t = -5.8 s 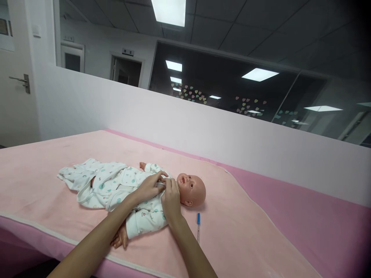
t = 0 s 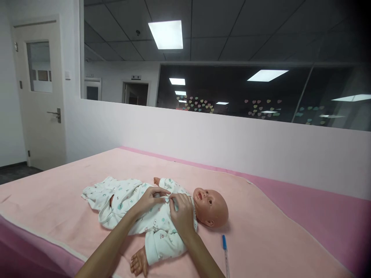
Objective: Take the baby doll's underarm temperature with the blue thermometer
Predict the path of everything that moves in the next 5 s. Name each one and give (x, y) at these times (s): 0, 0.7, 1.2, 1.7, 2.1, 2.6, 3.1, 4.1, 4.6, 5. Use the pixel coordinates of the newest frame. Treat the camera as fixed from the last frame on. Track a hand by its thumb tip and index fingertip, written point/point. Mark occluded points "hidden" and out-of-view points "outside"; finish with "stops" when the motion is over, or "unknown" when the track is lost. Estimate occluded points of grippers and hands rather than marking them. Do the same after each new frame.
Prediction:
blue-tipped thermometer: (226, 255) (226, 255) (226, 255) (226, 255) (226, 255) (226, 255) (226, 255) (226, 255) (226, 255) (207, 235)
left hand: (169, 198)/(172, 192) (160, 188)/(163, 184) (153, 197)/(156, 201) (155, 208)/(158, 202) (154, 204)/(158, 197) (153, 204)/(156, 187) (155, 202)/(159, 197) (154, 204)/(156, 203) (152, 198)/(155, 199) (153, 194)/(157, 189)
right hand: (174, 199)/(171, 200) (171, 202)/(168, 202) (160, 204)/(158, 204) (161, 202)/(159, 204) (162, 202)/(160, 204) (161, 201)/(159, 201) (157, 204)/(159, 200) (160, 204)/(159, 201) (193, 225)/(192, 217) unknown

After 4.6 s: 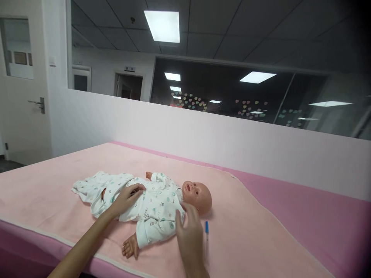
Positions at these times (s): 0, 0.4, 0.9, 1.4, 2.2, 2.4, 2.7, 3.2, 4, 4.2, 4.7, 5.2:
blue-tipped thermometer: (208, 241) (191, 222) (172, 199) (172, 191) (258, 180) (211, 162) (195, 172) (209, 240) stops
left hand: (143, 190)/(146, 191) (144, 186)/(148, 182) (163, 181)/(169, 180) (156, 180)/(160, 187) (156, 178)/(159, 184) (159, 180)/(160, 185) (159, 181)/(161, 185) (169, 186)/(172, 182) (171, 195)/(175, 188) (172, 195)/(175, 186) (172, 190)/(171, 187) (173, 191)/(173, 187)

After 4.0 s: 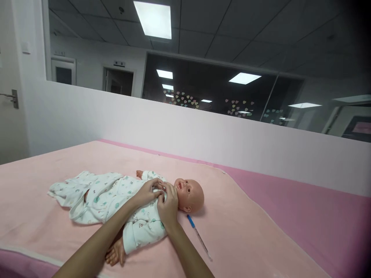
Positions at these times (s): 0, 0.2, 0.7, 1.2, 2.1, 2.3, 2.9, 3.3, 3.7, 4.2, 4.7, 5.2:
left hand: (163, 193)/(167, 186) (164, 193)/(167, 184) (164, 188)/(163, 184) (164, 189)/(164, 184) (163, 188)/(166, 181) (161, 182)/(162, 177) (149, 192)/(151, 191) (151, 190)/(153, 190) (150, 191)/(152, 192) (152, 194)/(153, 192) (149, 192)/(155, 190) (150, 190)/(153, 188)
right hand: (166, 194)/(161, 185) (166, 195)/(161, 185) (165, 194)/(160, 187) (166, 192)/(161, 188) (166, 190)/(162, 185) (168, 189)/(163, 186) (158, 194)/(154, 192) (158, 193)/(154, 193) (159, 191)/(156, 191) (160, 190)/(156, 191) (160, 191)/(156, 191) (157, 193)/(154, 195)

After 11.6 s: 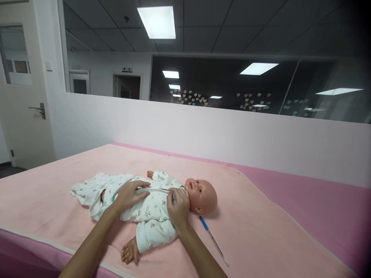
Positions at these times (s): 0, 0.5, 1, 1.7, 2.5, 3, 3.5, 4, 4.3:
blue-tipped thermometer: (213, 240) (213, 240) (213, 240) (213, 240) (213, 240) (213, 240) (222, 215) hidden hidden
left hand: (148, 191)/(150, 187) (148, 190)/(149, 190) (147, 192)/(148, 193) (147, 192)/(144, 196) (144, 192)/(144, 195) (152, 178)/(160, 171) (164, 175)/(167, 177) (165, 177)/(168, 177) (159, 167)/(162, 160)
right hand: (173, 193)/(168, 194) (175, 192)/(170, 191) (174, 192)/(169, 192) (173, 192)/(168, 192) (173, 195)/(167, 195) (214, 235)/(214, 229) (225, 224)/(224, 231) (174, 182)/(168, 186) (174, 186)/(169, 188)

